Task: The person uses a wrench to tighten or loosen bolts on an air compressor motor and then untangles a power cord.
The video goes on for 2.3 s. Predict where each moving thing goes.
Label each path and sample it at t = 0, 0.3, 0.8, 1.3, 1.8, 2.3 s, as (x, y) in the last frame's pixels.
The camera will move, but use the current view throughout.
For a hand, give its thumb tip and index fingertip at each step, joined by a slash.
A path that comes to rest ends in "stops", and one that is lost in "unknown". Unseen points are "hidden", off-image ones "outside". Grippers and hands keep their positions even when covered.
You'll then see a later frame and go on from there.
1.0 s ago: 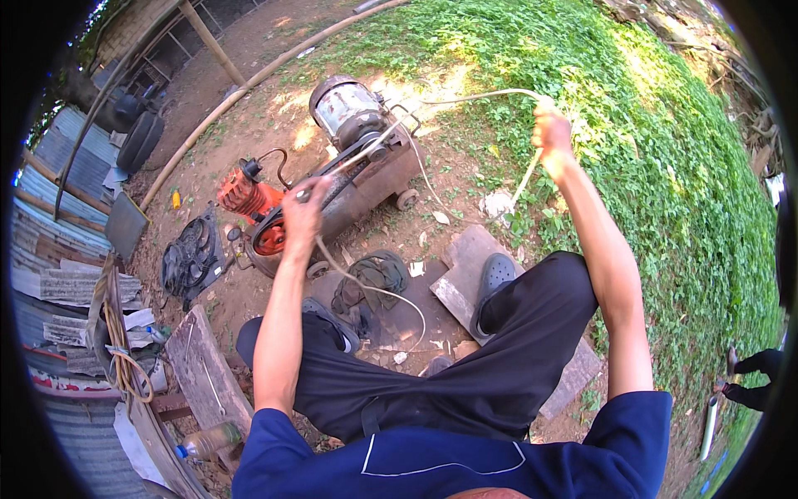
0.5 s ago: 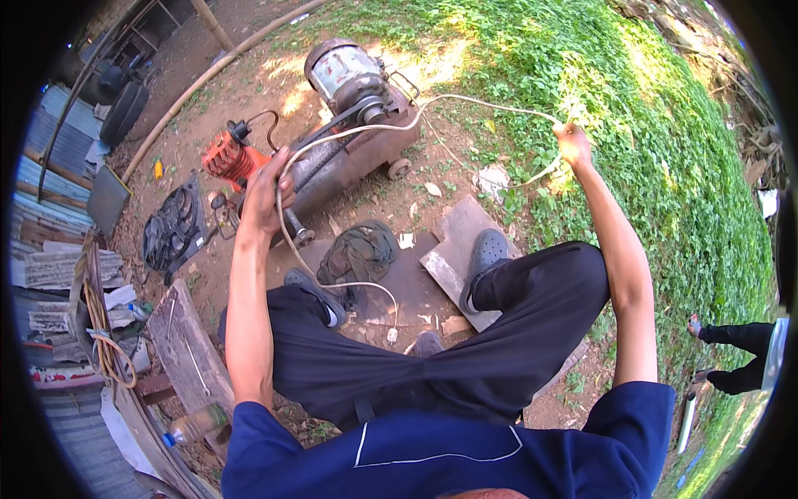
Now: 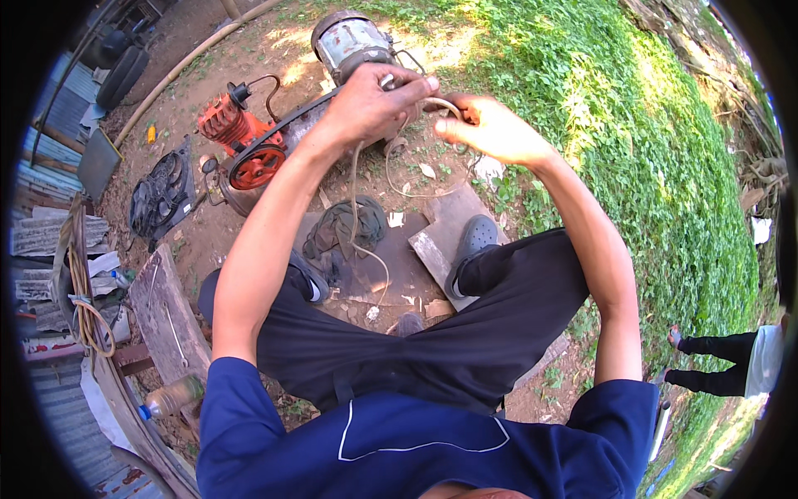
white power cord: (443, 104) (479, 57) (488, 84) (433, 96) (474, 88) (310, 50)
metal wrench: (388, 82) (344, 139) (326, 176) (392, 107) (367, 181) (263, 267)
left hand: (431, 86)/(422, 107) (386, 145)/(369, 157) (353, 169)/(342, 171) (423, 108)/(411, 98) (386, 177)/(374, 172) (221, 219)/(235, 229)
right hand: (439, 128)/(434, 106) (566, 54)/(553, 54) (609, 81)/(610, 85) (437, 116)/(437, 117) (544, 62)/(526, 75) (349, 36)/(340, 54)

